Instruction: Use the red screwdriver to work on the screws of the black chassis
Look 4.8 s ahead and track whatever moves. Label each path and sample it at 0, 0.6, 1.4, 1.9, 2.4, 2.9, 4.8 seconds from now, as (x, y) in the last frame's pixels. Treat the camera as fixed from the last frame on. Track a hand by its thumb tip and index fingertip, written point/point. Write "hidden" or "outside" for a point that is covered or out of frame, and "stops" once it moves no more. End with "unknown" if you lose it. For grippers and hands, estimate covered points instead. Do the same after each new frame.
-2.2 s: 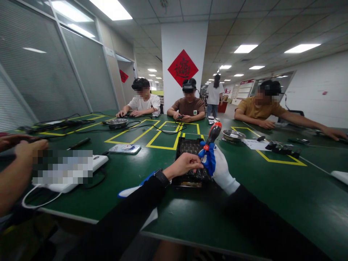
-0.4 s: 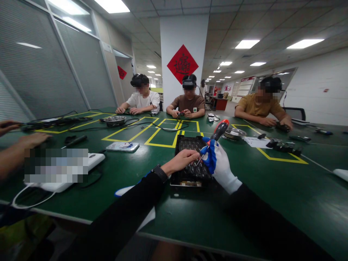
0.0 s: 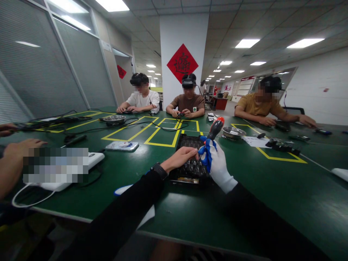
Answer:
red and black screwdriver: (210, 137) (206, 136) (204, 137) (208, 138) (206, 138) (206, 137) (220, 139)
left hand: (198, 151)/(197, 160) (201, 169)/(197, 171) stops
right hand: (210, 142)/(204, 139) (206, 143)/(203, 144) (202, 146)/(201, 144) (206, 143)/(202, 143) (208, 142)/(201, 143) (210, 142)/(203, 144) (223, 143)/(216, 141)

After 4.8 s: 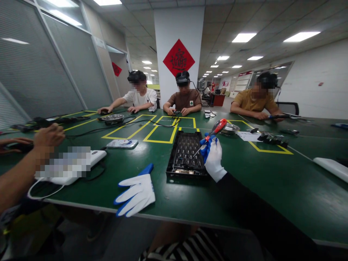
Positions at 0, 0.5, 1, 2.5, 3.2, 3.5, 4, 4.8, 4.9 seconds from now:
red and black screwdriver: (212, 134) (212, 133) (209, 133) (202, 134) (201, 134) (202, 134) (201, 134) (205, 134) (205, 135)
right hand: (215, 138)/(209, 136) (215, 138)/(209, 135) (213, 138)/(203, 138) (199, 138)/(198, 139) (204, 136)/(197, 137) (199, 138)/(200, 140) (203, 138)/(198, 138) (200, 139)/(200, 141) (202, 138)/(199, 139)

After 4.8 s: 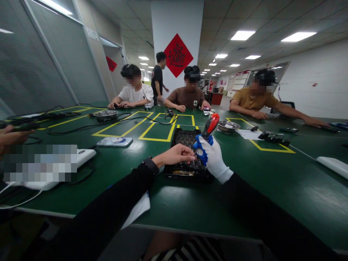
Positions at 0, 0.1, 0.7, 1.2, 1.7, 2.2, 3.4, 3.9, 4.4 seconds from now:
red and black screwdriver: (207, 131) (207, 132) (222, 132) (215, 150) (207, 152) stops
left hand: (195, 160)/(195, 161) (195, 160)/(195, 161) (192, 148)/(195, 148) (184, 147)/(184, 147) (183, 146)/(183, 147) (183, 146)/(183, 149) (204, 162)/(198, 153) (209, 162)/(209, 159) (213, 163)/(214, 165)
right hand: (201, 137)/(201, 139) (204, 136)/(200, 137) (220, 132)/(217, 135) (212, 148)/(207, 145) (212, 150)/(206, 143) (192, 151)/(188, 149) (194, 130)/(187, 127) (201, 126)/(200, 119) (192, 133)/(189, 131)

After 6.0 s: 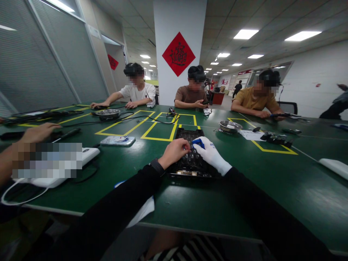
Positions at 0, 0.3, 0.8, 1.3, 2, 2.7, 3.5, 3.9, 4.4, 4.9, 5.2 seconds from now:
left hand: (189, 151)/(189, 150) (191, 150)/(189, 149) (192, 152)/(191, 151) (189, 149)/(191, 148) (188, 147)/(190, 148) (195, 145)/(195, 156) (198, 152)/(196, 165) (198, 152)/(196, 166) (195, 147)/(192, 150) (193, 148)/(191, 150) (192, 145)/(189, 149)
right hand: (196, 146)/(195, 145) (197, 149)/(197, 147) (196, 150)/(196, 149) (200, 157)/(201, 158) (196, 169)/(198, 168) (198, 169)/(199, 168) (197, 168)/(197, 166) (198, 168)/(197, 166) (201, 144)/(200, 145) (199, 145)/(198, 147) (198, 146)/(201, 145)

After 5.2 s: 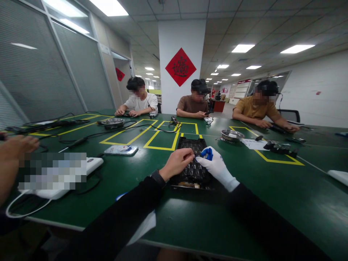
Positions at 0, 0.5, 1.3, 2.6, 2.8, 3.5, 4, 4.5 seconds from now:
left hand: (194, 157)/(191, 160) (194, 156)/(194, 158) (194, 159)/(194, 160) (193, 160)/(194, 161) (195, 161)/(194, 162) (199, 161)/(198, 175) (200, 164)/(197, 179) (201, 167)/(198, 182)
right hand: (199, 157)/(203, 157) (202, 155)/(200, 154) (200, 158)/(198, 157) (199, 160)/(199, 162) (200, 161)/(201, 163) (201, 177)/(199, 176) unknown

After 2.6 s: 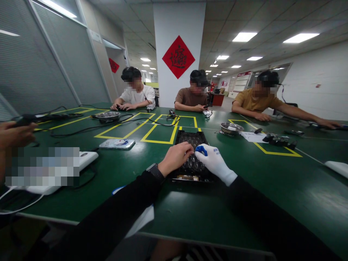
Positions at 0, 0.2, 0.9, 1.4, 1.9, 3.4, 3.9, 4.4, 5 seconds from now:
red and black screwdriver: (212, 152) (212, 152) (212, 152) (212, 152) (212, 152) (212, 152) (212, 152) (219, 160) (220, 132)
left hand: (192, 152)/(193, 153) (194, 153)/(192, 154) (198, 153)/(197, 168) (199, 156)/(196, 172) (201, 159)/(197, 174) unknown
right hand: (198, 153)/(198, 154) (199, 153)/(200, 156) (200, 169)/(198, 169) unknown

